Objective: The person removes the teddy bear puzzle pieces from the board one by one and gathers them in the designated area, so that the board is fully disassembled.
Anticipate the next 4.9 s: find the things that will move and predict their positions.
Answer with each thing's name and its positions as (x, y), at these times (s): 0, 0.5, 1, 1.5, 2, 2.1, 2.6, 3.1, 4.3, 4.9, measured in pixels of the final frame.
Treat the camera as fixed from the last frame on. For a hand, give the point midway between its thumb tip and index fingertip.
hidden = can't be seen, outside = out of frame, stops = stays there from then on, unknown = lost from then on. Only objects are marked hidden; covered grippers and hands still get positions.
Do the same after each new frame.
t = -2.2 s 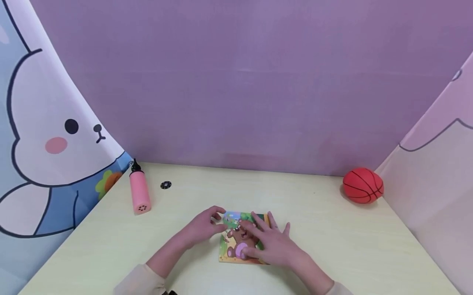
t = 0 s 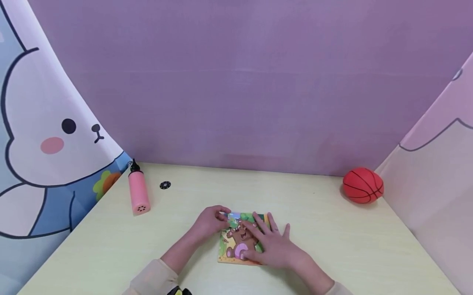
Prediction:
blue and green corner puzzle piece: (232, 220) (233, 220) (231, 218) (219, 220) (196, 220) (193, 220) (176, 221) (168, 221) (164, 221) (163, 222)
left hand: (228, 221) (228, 221) (226, 218) (212, 217) (190, 218) (186, 219) (169, 219) (160, 218) (157, 217) (179, 218)

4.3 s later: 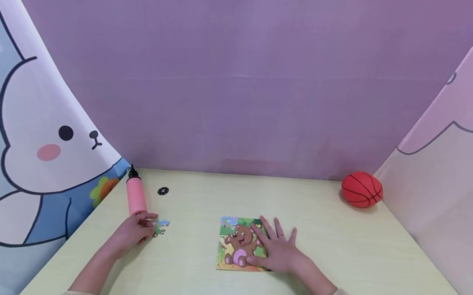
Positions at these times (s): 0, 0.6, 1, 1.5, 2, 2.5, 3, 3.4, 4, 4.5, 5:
left hand: (154, 223) (176, 224) (193, 226) (218, 230) (230, 232) (235, 232) (236, 234) (238, 234) (236, 229) (235, 227) (227, 223)

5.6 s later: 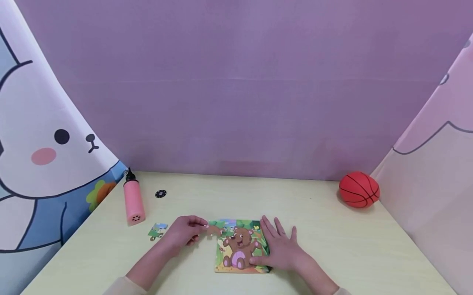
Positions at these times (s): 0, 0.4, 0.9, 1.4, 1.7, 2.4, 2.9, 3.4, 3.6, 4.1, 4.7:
brown and green bear forehead puzzle piece: (215, 229) (203, 232) (190, 233) (182, 232) stops
left hand: (205, 228) (193, 230) (180, 231) (172, 230) (169, 230) (169, 224) (187, 223) (214, 226) (225, 228) (242, 232) (248, 231)

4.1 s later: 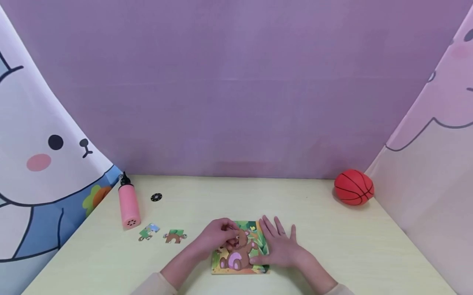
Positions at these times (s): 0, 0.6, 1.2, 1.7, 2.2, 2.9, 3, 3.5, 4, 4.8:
dark green and orange corner puzzle piece: (253, 229) (253, 229) (253, 229) (253, 229) (253, 229) (253, 229) (253, 229) (253, 229) (252, 229) (233, 224)
left hand: (238, 233) (244, 232) (246, 231) (249, 232) (246, 231) (246, 230) (246, 230) (247, 229) (247, 229) (227, 222)

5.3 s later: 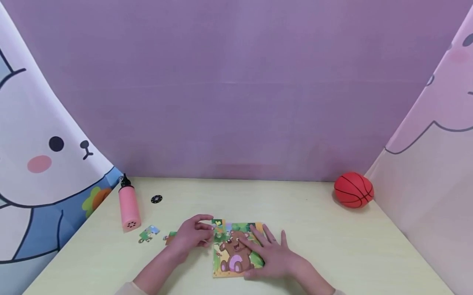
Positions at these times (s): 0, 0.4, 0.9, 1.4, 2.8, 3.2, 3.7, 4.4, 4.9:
dark green and orange corner puzzle piece: (219, 227) (208, 231) (199, 238) (198, 238) hidden hidden hidden hidden hidden
left hand: (212, 226) (201, 230) (193, 237) (191, 238) (221, 246) (222, 249) (222, 244) (220, 239) (212, 239)

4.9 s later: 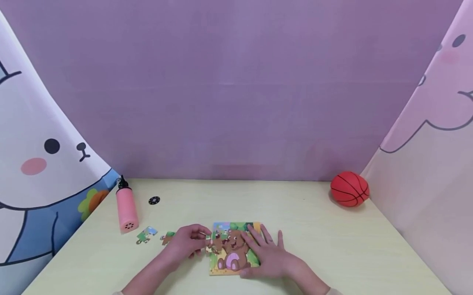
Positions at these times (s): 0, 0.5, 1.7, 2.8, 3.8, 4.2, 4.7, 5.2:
brown and yellow bear paw puzzle piece: (215, 245) (200, 247) (154, 258) (135, 258) stops
left hand: (210, 239) (195, 243) (149, 250) (129, 246) (192, 241) (214, 244) (231, 243) (235, 242)

